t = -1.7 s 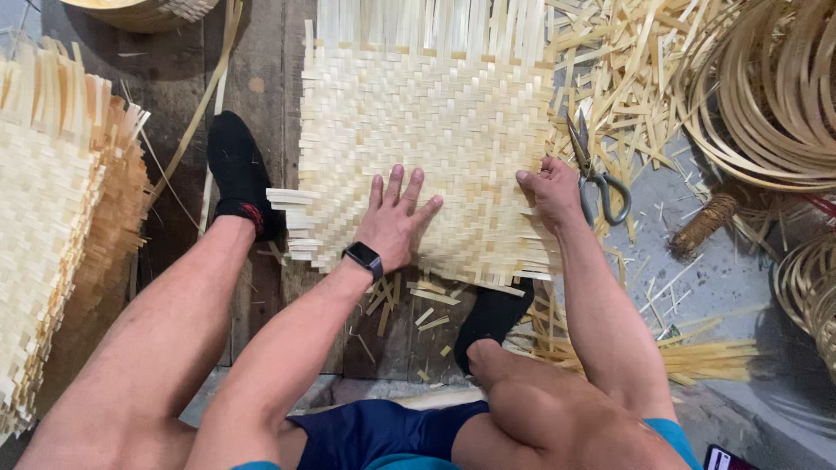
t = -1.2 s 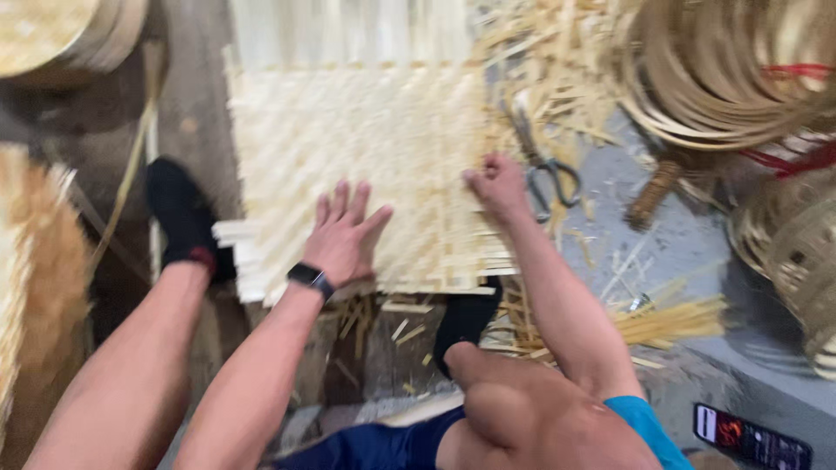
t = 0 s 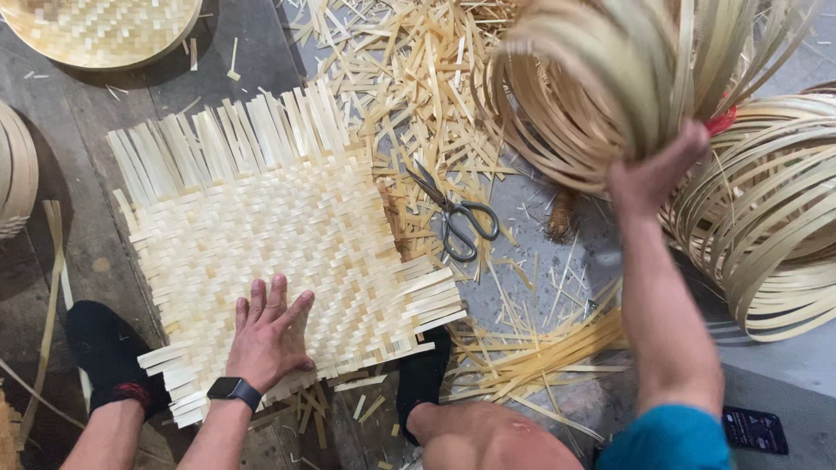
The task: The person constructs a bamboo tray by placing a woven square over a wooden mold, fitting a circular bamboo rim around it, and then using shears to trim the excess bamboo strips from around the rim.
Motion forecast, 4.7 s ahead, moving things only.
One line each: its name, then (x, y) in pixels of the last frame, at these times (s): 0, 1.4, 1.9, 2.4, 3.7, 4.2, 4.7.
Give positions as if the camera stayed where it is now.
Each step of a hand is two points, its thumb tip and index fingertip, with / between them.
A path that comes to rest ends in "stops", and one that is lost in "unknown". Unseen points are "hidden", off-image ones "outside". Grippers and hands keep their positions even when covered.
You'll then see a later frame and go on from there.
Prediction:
single bamboo rim hoop: hidden hidden hidden (690, 188) (286, 275) (385, 445) (396, 441)
metal shears: (452, 210) (463, 202) (531, 248) stops
red-tied bundle of bamboo hoops: (627, 76) (659, 98) stops
left hand: (309, 367)/(311, 289) (316, 369)/(317, 290) (320, 363)/(323, 288) (325, 358)/(322, 285) (64, 347)/(117, 316) (194, 362)/(262, 416) (172, 338)/(245, 403)
right hand: (628, 144)/(683, 120) (472, 258)/(467, 253) (538, 288)/(538, 279) (708, 270)/(704, 266) (479, 167)/(438, 175) (256, 401)/(322, 347) (283, 361)/(337, 321)

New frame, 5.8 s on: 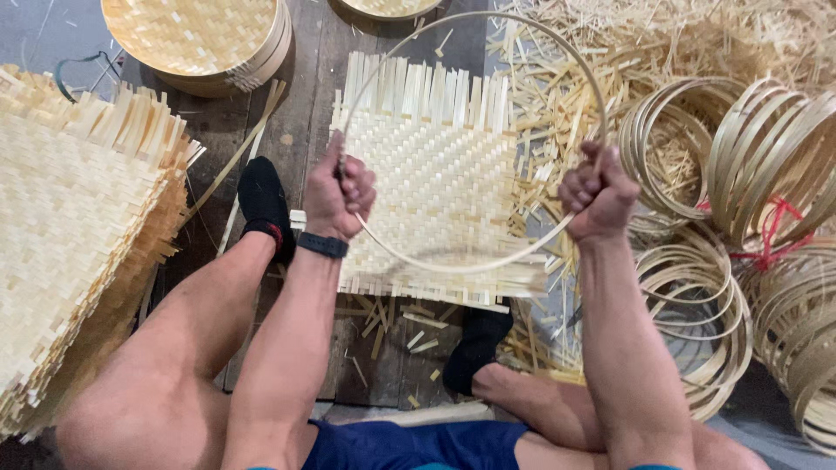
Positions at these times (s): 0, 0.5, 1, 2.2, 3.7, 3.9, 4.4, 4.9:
single bamboo rim hoop: (473, 141) (456, 180) (455, 154) (415, 211) (418, 209) stops
left hand: (329, 131)/(343, 176) (306, 128)/(339, 137) (324, 120)/(333, 143) (337, 210)/(334, 194) (344, 202)/(339, 200) (342, 202)/(338, 200) (425, 130)/(425, 118) (424, 124)/(423, 134)
right hand: (618, 147)/(584, 151) (590, 149)/(561, 162) (588, 149)/(561, 165) (493, 220)/(500, 210) (492, 221)/(496, 218) (493, 220)/(496, 218) (379, 279)/(386, 237) (444, 145)/(447, 117)

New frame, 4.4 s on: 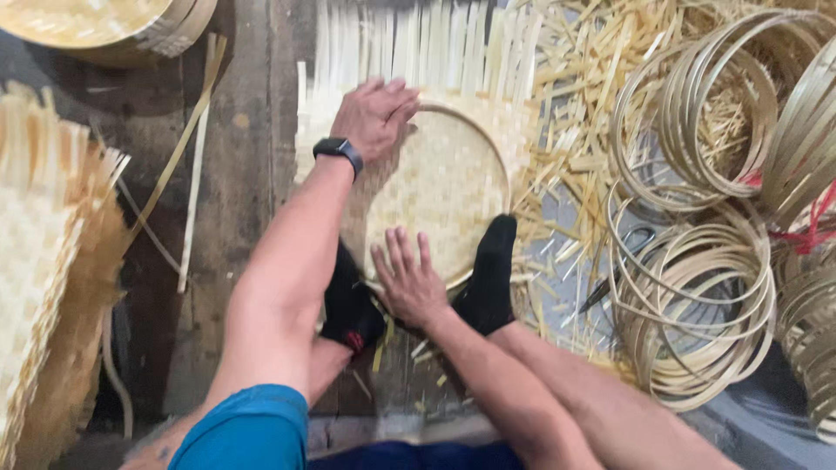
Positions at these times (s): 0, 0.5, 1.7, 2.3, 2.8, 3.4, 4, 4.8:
square woven bamboo mat: (421, 180) (421, 180) (417, 202) (404, 204) (399, 203) (399, 139) (435, 141) (417, 219)
single bamboo rim hoop: (425, 198) (419, 198) (413, 209) (416, 208) (412, 203) (398, 144) (435, 142) (410, 218)
left hand: (421, 108)/(419, 88) (419, 95)/(416, 104) (426, 107)/(404, 117) (332, 130)/(329, 140) (329, 129)/(343, 149) (309, 139)/(300, 141) (272, 156)/(300, 162) (434, 208)/(387, 177)
right hand: (376, 296)/(379, 248) (446, 127)/(450, 88) (490, 135)/(484, 159) (351, 106)/(381, 119) (360, 98)/(378, 95) (562, 201)/(566, 199) (572, 189)/(562, 198) (596, 192)/(592, 185)

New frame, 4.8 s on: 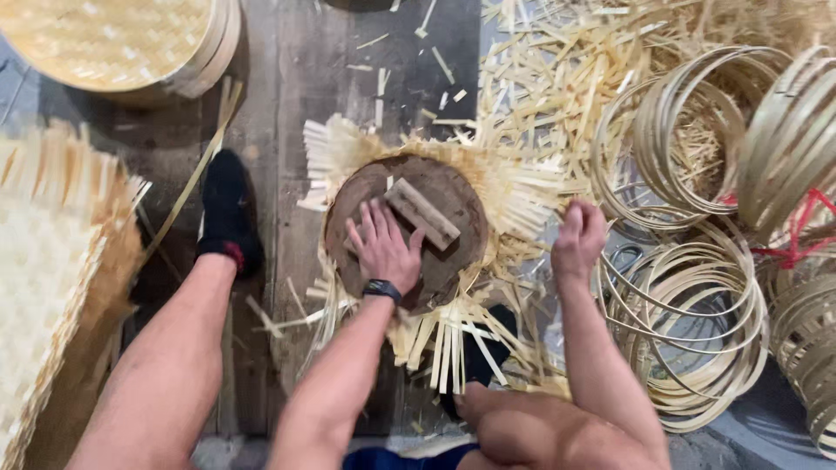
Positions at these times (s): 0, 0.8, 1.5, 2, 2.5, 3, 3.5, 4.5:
bunch of long bamboo strips: hidden (742, 31) (365, 177) (386, 174) (400, 229) (250, 204) (291, 265) (270, 251)
left hand: (423, 223)/(381, 195) (418, 226)/(387, 210) (412, 213)/(406, 232) (416, 216)/(407, 227) (396, 209)/(422, 217) (298, 221)/(280, 226) (306, 303)/(299, 307) (293, 280)/(293, 290)
right hand: (574, 210)/(571, 204) (716, 66)/(686, 86) (520, 156)/(531, 154) (569, 162)/(571, 155) (421, 326)/(423, 321) (389, 286)/(400, 230) (400, 254)/(407, 213) (404, 255)/(406, 213)

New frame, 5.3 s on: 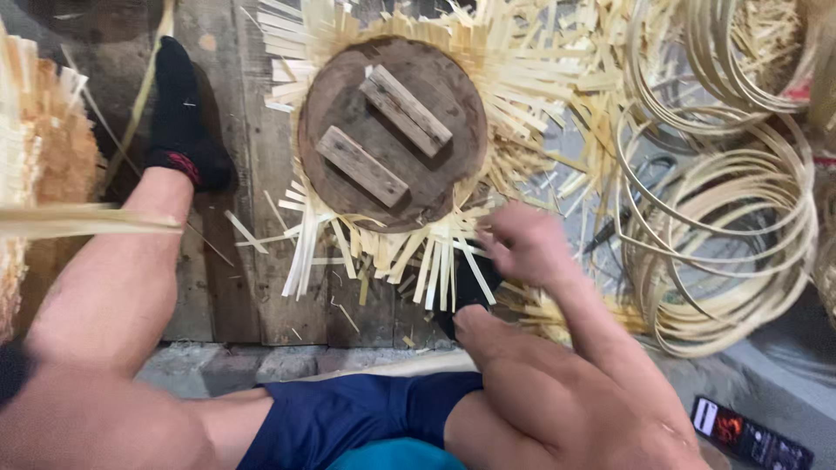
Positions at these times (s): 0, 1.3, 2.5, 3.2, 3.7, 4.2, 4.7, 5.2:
metal shears: (624, 211) (624, 211) (624, 211) (624, 211) (624, 211) (634, 175) (580, 218) (511, 174)
bunch of long bamboo strips: (78, 219) (364, 108) (741, 346) (710, 347) stops
left hand: (3, 129)/(44, 132) (359, 142)/(351, 139) (469, 162)/(449, 117) (462, 174)/(411, 94) (465, 179)/(412, 97) (465, 180)/(413, 96) (464, 118)/(381, 93) (473, 109)/(380, 90)
right hand: (483, 236)/(491, 235) (588, 237)/(569, 254) (698, 333)/(746, 354) (621, 208)/(645, 210) (557, 190)/(556, 199) (649, 186)/(681, 163) (574, 256)/(592, 235) (504, 180)/(533, 182)

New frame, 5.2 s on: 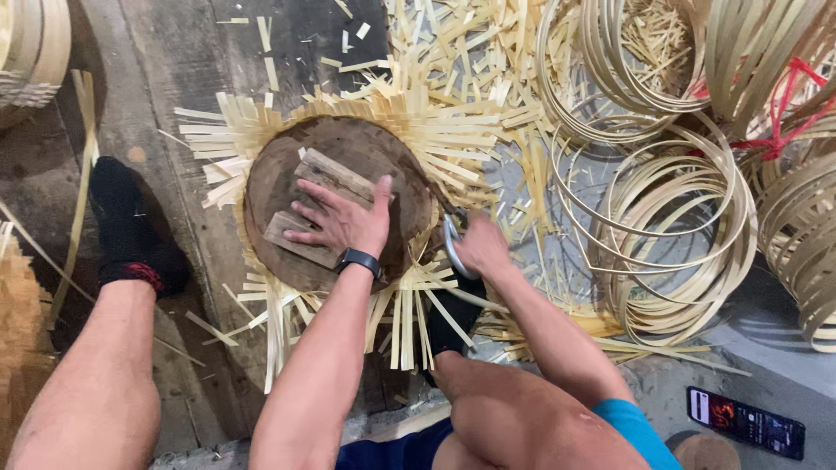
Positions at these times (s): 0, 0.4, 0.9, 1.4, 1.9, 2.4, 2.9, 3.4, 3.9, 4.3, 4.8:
square woven bamboo mat: (340, 206) (340, 206) (345, 209) (344, 217) (344, 219) (342, 224) (342, 228) (335, 225) (330, 219) (331, 220) (330, 226)
single bamboo rim hoop: (341, 206) (341, 206) (345, 211) (346, 218) (344, 219) (344, 225) (344, 228) (340, 224) stops
round wooden mold: (338, 204) (338, 204) (344, 209) (345, 217) (343, 219) (343, 224) (343, 228) (338, 225) stops
metal shears: (449, 219) (438, 196) (437, 182) (439, 182) (439, 173) (435, 176) (438, 169) (435, 175) (441, 173) (412, 175) (408, 179)
left hand: (390, 180)/(297, 184) (393, 186)/(297, 185) (398, 203)/(309, 181) (401, 225)/(320, 179) (398, 246)/(328, 177) (389, 266)/(342, 182) (372, 286)/(356, 196) (353, 279)/(368, 205) (367, 279)/(365, 219) (346, 161)/(273, 223) (368, 184)/(272, 201)
right hand: (443, 229)/(471, 221) (440, 195)/(462, 180) (441, 183)/(459, 172) (444, 172)/(442, 150) (455, 166)/(455, 157) (437, 165)/(440, 153) (452, 179)/(467, 178) (446, 184)/(459, 167) (455, 184)/(484, 193) (442, 178)/(451, 169) (433, 179)/(451, 174)

